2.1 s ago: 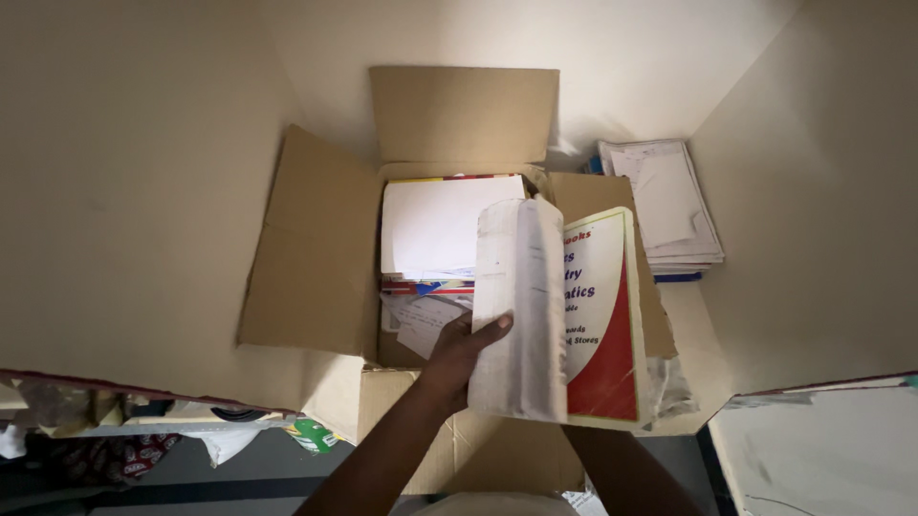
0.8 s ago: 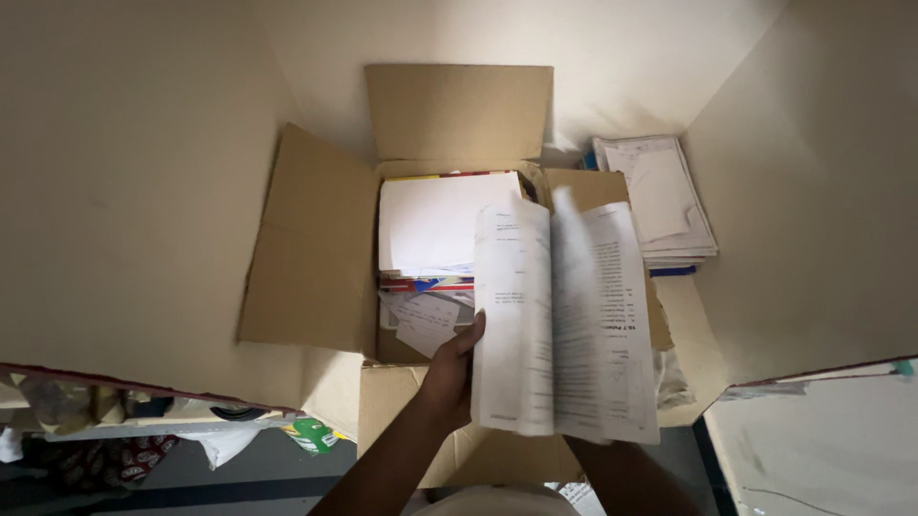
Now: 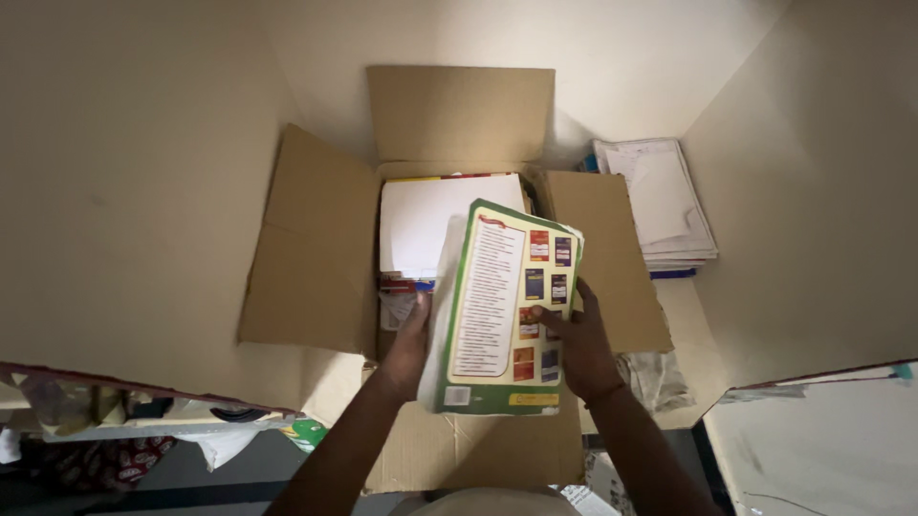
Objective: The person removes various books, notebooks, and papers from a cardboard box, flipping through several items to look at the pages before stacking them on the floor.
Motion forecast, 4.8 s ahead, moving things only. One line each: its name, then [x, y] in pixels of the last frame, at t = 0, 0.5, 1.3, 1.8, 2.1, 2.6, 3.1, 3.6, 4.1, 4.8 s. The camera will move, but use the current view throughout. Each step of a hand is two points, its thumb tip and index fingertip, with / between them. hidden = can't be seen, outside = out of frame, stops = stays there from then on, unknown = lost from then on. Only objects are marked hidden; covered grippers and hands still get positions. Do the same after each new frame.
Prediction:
green physics textbook: [505, 310] [504, 314] [553, 265] [585, 315] [598, 315] [634, 263] [699, 248] [732, 260] [771, 215] [669, 178]
open cardboard box: [448, 278] [448, 278] [448, 278] [448, 278] [448, 278] [448, 278] [448, 278] [448, 278] [460, 270] [486, 265]
left hand: [426, 290]/[477, 299] [446, 311]/[459, 295] [572, 343]/[583, 291] [520, 297]/[496, 274] [536, 306]/[533, 285] [574, 275]/[564, 260] [600, 255]/[606, 255] [621, 283]/[623, 270] [624, 342]/[660, 305] [609, 335]/[613, 279]
right hand: [534, 310]/[559, 281] [555, 311]/[572, 278] [584, 310]/[563, 275] [653, 314]/[614, 290] [711, 305]/[649, 287] [683, 347]/[655, 321] [723, 331]/[734, 307] [763, 317]/[758, 299] [800, 279]/[814, 253] [702, 219]/[695, 208]

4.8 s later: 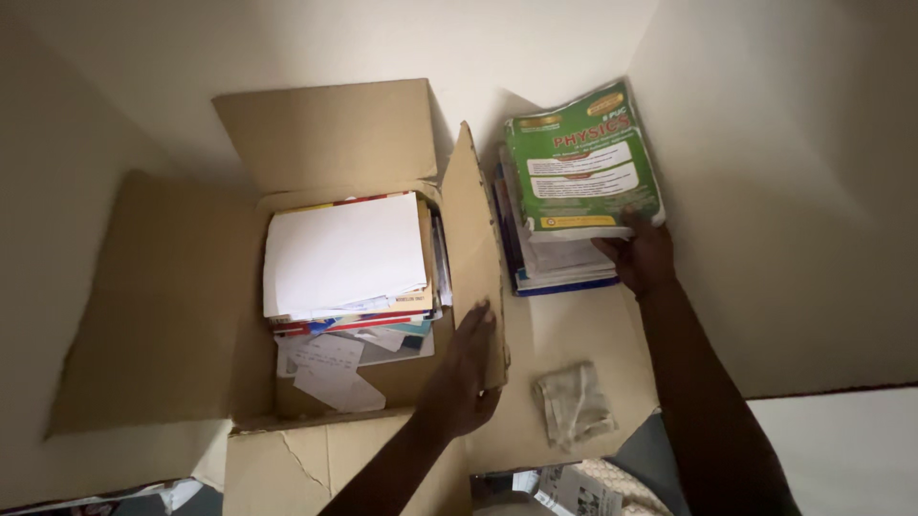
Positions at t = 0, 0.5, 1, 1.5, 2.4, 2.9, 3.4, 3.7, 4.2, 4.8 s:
green physics textbook: [581, 166] [566, 192] [574, 182] stops
open cardboard box: [356, 304] [347, 301] [351, 301] [354, 305] [345, 309] [342, 312] [326, 318] [330, 316] [340, 317] [345, 312]
left hand: [493, 376]/[487, 314] [499, 378]/[492, 317] [496, 413]/[506, 373] [410, 405]/[409, 374] [333, 414]/[324, 387] [338, 454]/[323, 423] [327, 459]/[309, 446] [326, 459]/[311, 441] [325, 341]/[318, 313] [314, 330]/[319, 285]
right hand: [627, 211]/[623, 195] [616, 233]/[607, 230] [600, 280]/[599, 273] [476, 346]/[485, 323] [394, 385]/[416, 363] [379, 450]/[405, 412] [377, 460]/[399, 416] [380, 429]/[403, 412] [381, 397]/[413, 391] [389, 392]/[416, 392]

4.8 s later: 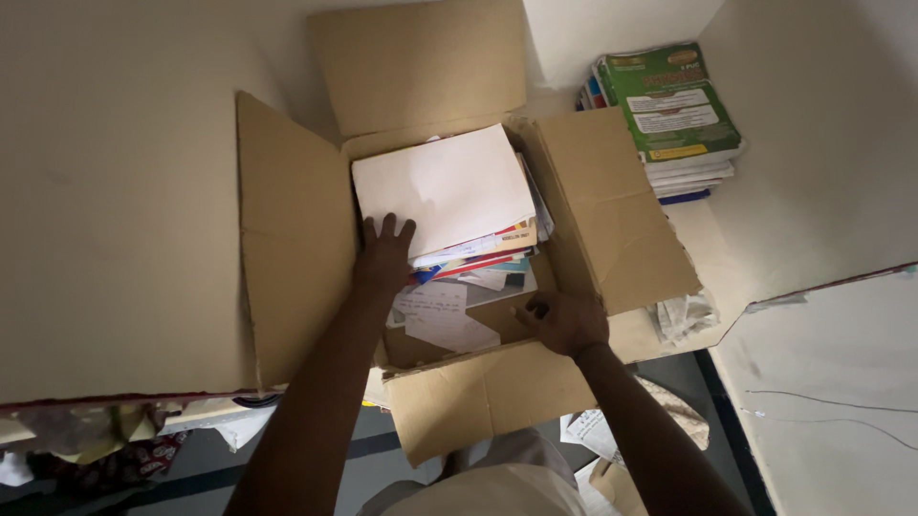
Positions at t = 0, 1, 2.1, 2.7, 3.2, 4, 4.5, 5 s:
white certificate sheet: [443, 189] [446, 195] [459, 210] [455, 213] [435, 213] [440, 221] [443, 231] [451, 216]
red and yellow notebook: hidden hidden hidden [484, 268] [468, 264] [429, 224] stops
left hand: [406, 268]/[411, 221] [421, 271]/[408, 227] [425, 253]/[390, 244] [418, 234]/[418, 234] [380, 235]/[378, 232] [448, 291]/[458, 263] [447, 332]/[433, 275] [444, 271]/[442, 256]

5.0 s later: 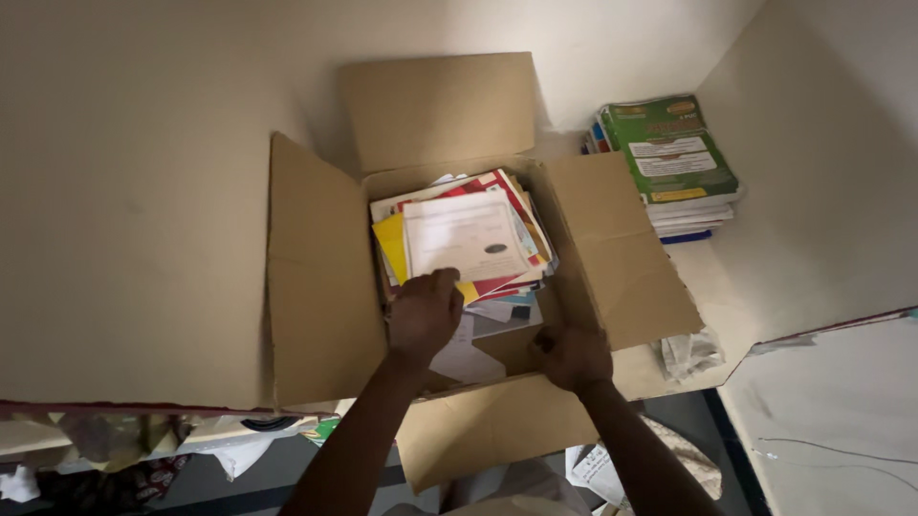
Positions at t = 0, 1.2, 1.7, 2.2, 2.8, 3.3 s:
white certificate sheet: [462, 241] [589, 255] [668, 203] [667, 168] [667, 156] [680, 160]
red and yellow notebook: [430, 261] [430, 261] [430, 261] [430, 261] [430, 261] [454, 259]
left hand: [453, 292]/[451, 278] [504, 222]/[506, 209] [491, 205]/[491, 195] [446, 248]/[448, 233] [428, 279]/[433, 267] [420, 303]/[412, 300]
right hand: [530, 347]/[538, 342] [680, 297]/[667, 272] [682, 269]/[684, 251] [656, 227]/[665, 220] [660, 200]/[671, 183] [619, 233]/[643, 205]

